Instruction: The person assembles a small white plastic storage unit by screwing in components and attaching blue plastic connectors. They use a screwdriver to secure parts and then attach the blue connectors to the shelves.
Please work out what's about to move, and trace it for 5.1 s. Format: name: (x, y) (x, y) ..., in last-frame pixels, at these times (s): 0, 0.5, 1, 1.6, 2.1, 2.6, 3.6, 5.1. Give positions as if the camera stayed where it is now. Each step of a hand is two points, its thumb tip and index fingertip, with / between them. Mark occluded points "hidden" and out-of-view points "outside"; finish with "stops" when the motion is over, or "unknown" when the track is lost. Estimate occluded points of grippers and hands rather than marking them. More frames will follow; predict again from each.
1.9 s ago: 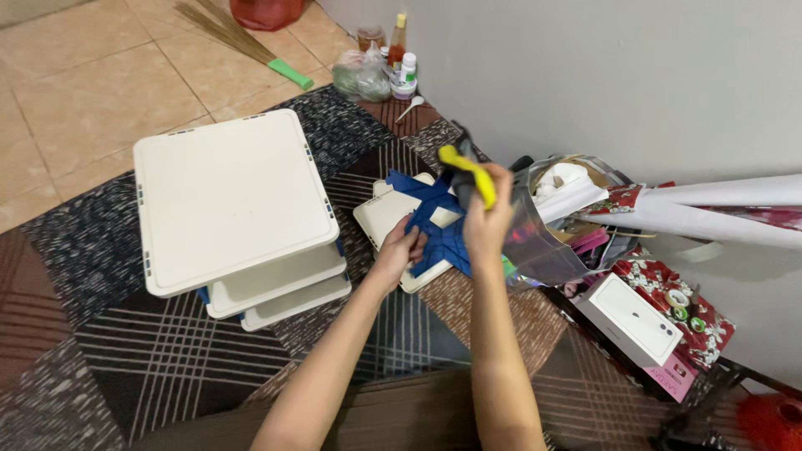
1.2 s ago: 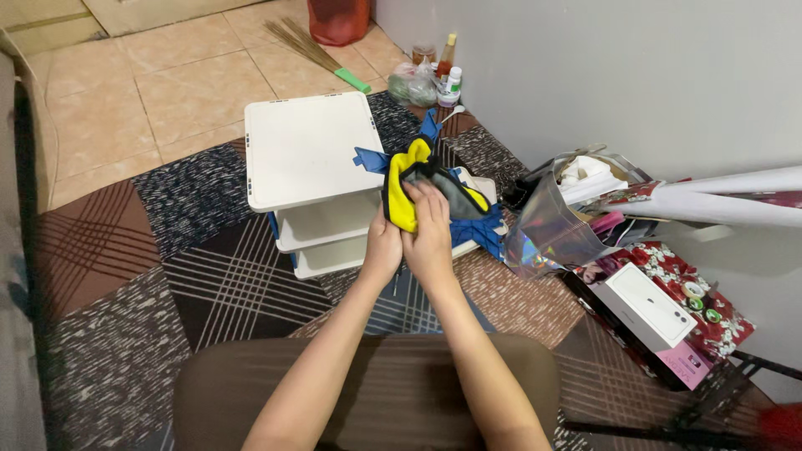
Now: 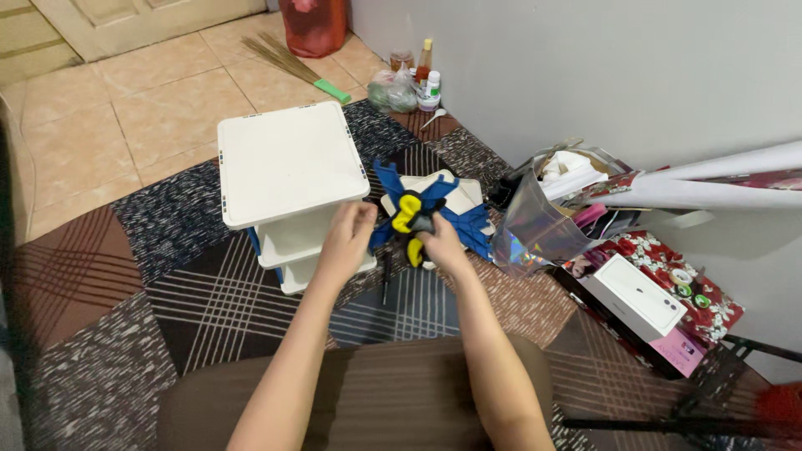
gray and yellow cloth: (412, 223) (411, 220) (408, 222) (454, 196) (438, 203) (474, 202) (426, 210) (449, 209)
blue X-shaped plastic connector: (411, 209) (392, 208) (381, 198) (367, 195) (392, 224) (392, 226) (382, 226) (373, 217)
left hand: (370, 214)/(366, 212) (388, 221)/(386, 224) (374, 205)/(371, 214) (362, 206)/(361, 217) (384, 235)/(375, 235) (379, 235)/(372, 227) (368, 205)/(369, 217) (360, 206)/(364, 181)
right hand: (420, 232)/(423, 222) (413, 217)/(410, 210) (407, 219)/(403, 210) (477, 189)/(455, 196) (431, 204)/(427, 201) (483, 192)/(507, 188) (411, 213)/(412, 207) (453, 191)/(478, 170)

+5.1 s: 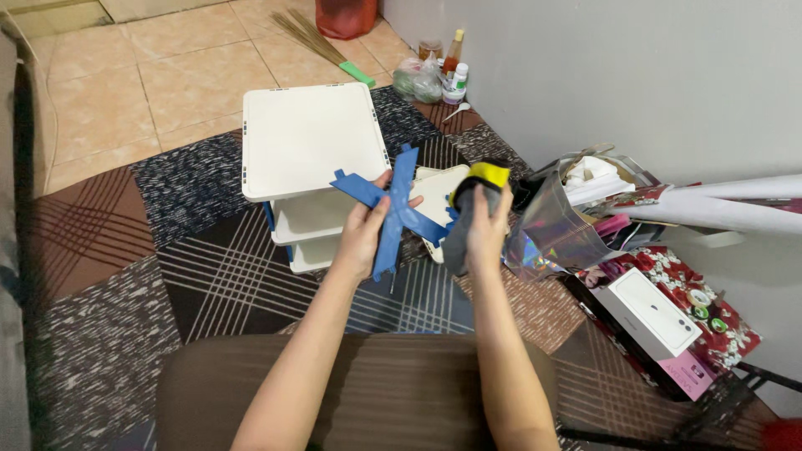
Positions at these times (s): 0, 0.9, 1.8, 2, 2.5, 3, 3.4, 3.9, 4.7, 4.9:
gray and yellow cloth: (474, 207) (406, 202) (400, 205) (410, 197) (404, 200) (395, 209) (400, 193) (395, 193) (416, 242) (451, 227)
blue X-shaped plastic connector: (397, 209) (383, 205) (378, 205) (389, 214) (382, 211) (373, 209) (384, 223) (381, 217) (387, 206) (378, 209)
left hand: (386, 198)/(391, 173) (375, 203)/(384, 184) (368, 206)/(379, 186) (377, 209)/(388, 190) (369, 204)/(382, 186) (365, 207)/(377, 186) (378, 218)/(387, 201) (369, 206)/(385, 195) (370, 209)/(374, 184) (353, 202)/(365, 183)
right hand: (480, 189)/(507, 170) (405, 234)/(396, 190) (396, 236)/(391, 196) (408, 233)/(407, 188) (401, 236)/(398, 192) (393, 242)/(389, 198) (405, 226)/(403, 179) (401, 224)/(397, 179) (430, 204)/(442, 197) (466, 195)/(488, 187)

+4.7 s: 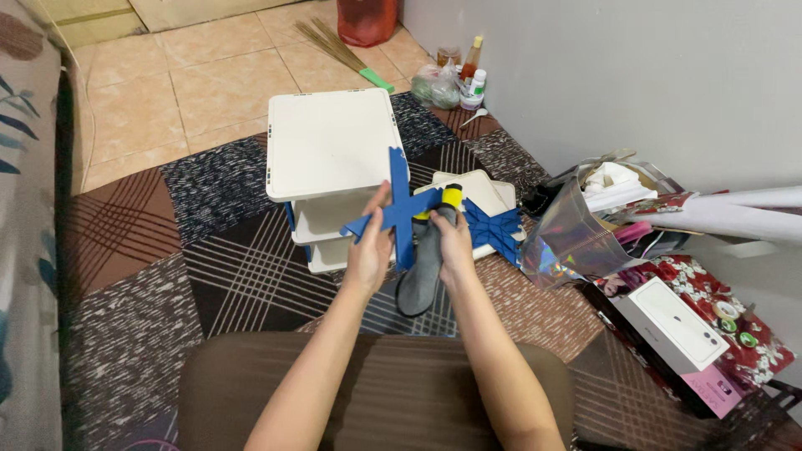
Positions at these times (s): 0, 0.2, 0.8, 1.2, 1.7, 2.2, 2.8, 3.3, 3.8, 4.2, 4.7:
gray and yellow cloth: (430, 246) (465, 231) (385, 213) (392, 210) (425, 198) (425, 200) (449, 207) (466, 227) (515, 223) (511, 272) (508, 268)
blue X-shaped plastic connector: (401, 209) (392, 213) (393, 205) (397, 207) (414, 224) (414, 233) (426, 228) (340, 143) (319, 149) (326, 147) (326, 147)
left hand: (384, 212)/(389, 188) (368, 205)/(380, 187) (326, 210)/(383, 189) (323, 210)/(385, 193) (358, 220)/(413, 204) (360, 230)/(413, 214) (400, 221)/(421, 202) (314, 127)/(311, 128) (277, 134)/(247, 163) (444, 187)/(433, 163) (486, 247)/(482, 233)
right hand: (444, 209)/(456, 201) (481, 200)/(503, 192) (373, 246)/(380, 208) (378, 251)/(385, 210) (418, 227)/(433, 191) (419, 224)/(441, 190) (465, 199)/(459, 188) (500, 206)/(486, 201) (560, 204)/(544, 194) (523, 232)/(523, 227) (514, 257)/(518, 246)

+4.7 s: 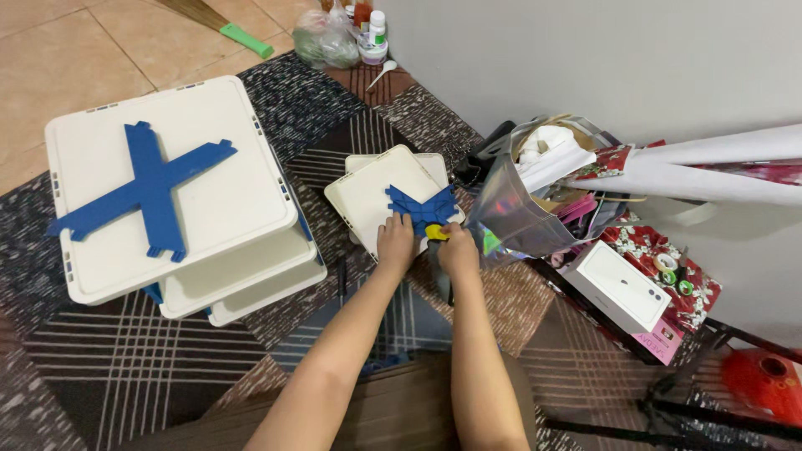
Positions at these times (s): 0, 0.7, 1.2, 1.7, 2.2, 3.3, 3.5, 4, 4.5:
gray and yellow cloth: (439, 257) (409, 207) (286, 261) (241, 293) (267, 287) (254, 298) (255, 293) (270, 274) (383, 273)
blue X-shaped plastic connector: (421, 210) (367, 203) (287, 244) (246, 276) (258, 275) (277, 295) (296, 312) (187, 286) (362, 169)
left hand: (413, 235)/(405, 221) (356, 217)/(377, 212) (271, 259)/(305, 228) (235, 294)/(272, 255) (231, 283)/(283, 244) (202, 300)/(289, 251) (230, 310)/(315, 261) (170, 271)/(232, 238) (224, 292)/(218, 240)
right hand: (443, 244)/(446, 230) (434, 192)/(444, 181) (289, 294)/(299, 241) (259, 327)/(258, 277) (270, 325)/(262, 280) (278, 326)/(246, 288) (269, 330)/(246, 284) (294, 297)/(261, 269) (396, 215)/(395, 208)

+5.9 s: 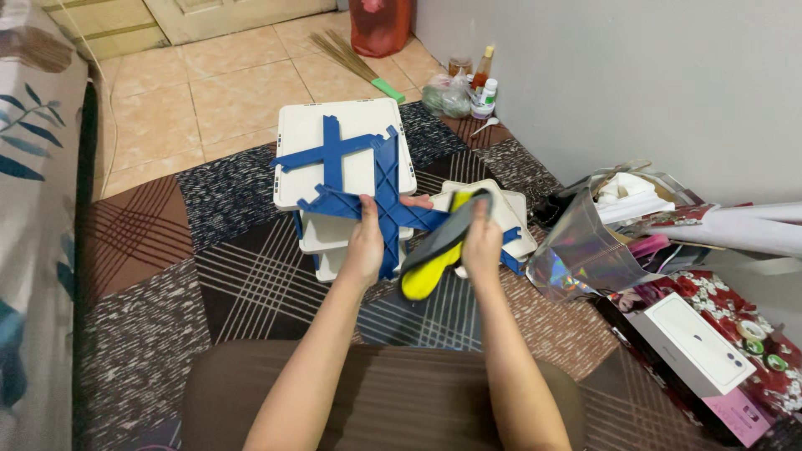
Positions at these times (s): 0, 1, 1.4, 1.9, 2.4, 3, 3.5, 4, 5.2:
gray and yellow cloth: (445, 246) (478, 227) (388, 262) (382, 276) (395, 245) (420, 253) (425, 250) (439, 249) (398, 221)
blue X-shaped plastic connector: (387, 210) (403, 217) (382, 204) (384, 210) (395, 213) (406, 218) (412, 220) (418, 235) (406, 225)
left hand: (359, 194)/(414, 202) (387, 193)/(429, 187) (342, 188)/(395, 165) (336, 176)/(399, 162) (357, 190)/(413, 172) (363, 194)/(421, 189) (375, 213)/(417, 206) (384, 218)/(433, 199) (352, 198)/(418, 177)
right hand: (484, 204)/(466, 219) (524, 212)/(502, 202) (398, 251)/(396, 222) (407, 249)/(407, 227) (407, 243)/(404, 219) (426, 233)/(428, 206) (427, 235)/(426, 209) (452, 223)/(455, 195) (403, 245)/(393, 209)

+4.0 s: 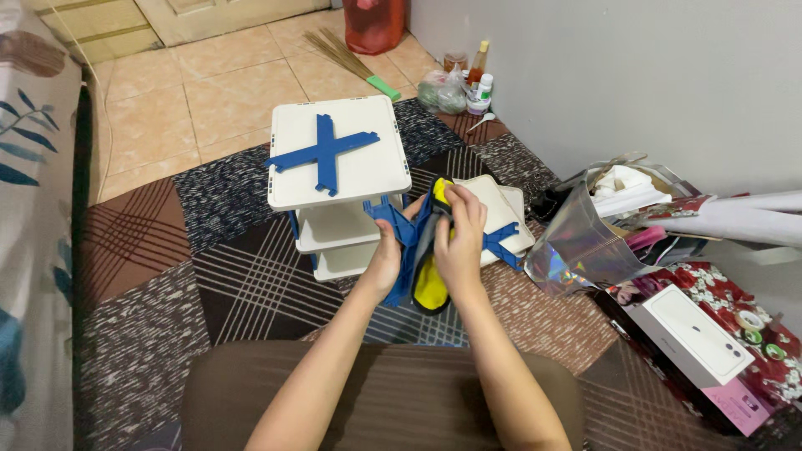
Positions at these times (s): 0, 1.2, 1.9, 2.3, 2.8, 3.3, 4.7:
gray and yellow cloth: (432, 248) (390, 220) (398, 231) (446, 234) (418, 199) (387, 220) (513, 277)
blue X-shaped plastic connector: (411, 234) (399, 224) (389, 193) (396, 187) (419, 209) (400, 185) hidden
left hand: (376, 218)/(426, 197) (343, 199)/(409, 176) (376, 169)/(362, 153) (386, 175)/(381, 160) (406, 218)/(415, 204) (370, 190)/(385, 190) (477, 188)/(479, 180)
right hand: (445, 221)/(447, 193) (396, 245)/(384, 209) (388, 243)/(401, 211) (456, 211)/(463, 192) (422, 221)/(420, 185) (405, 241)/(392, 209) (523, 231)/(529, 229)

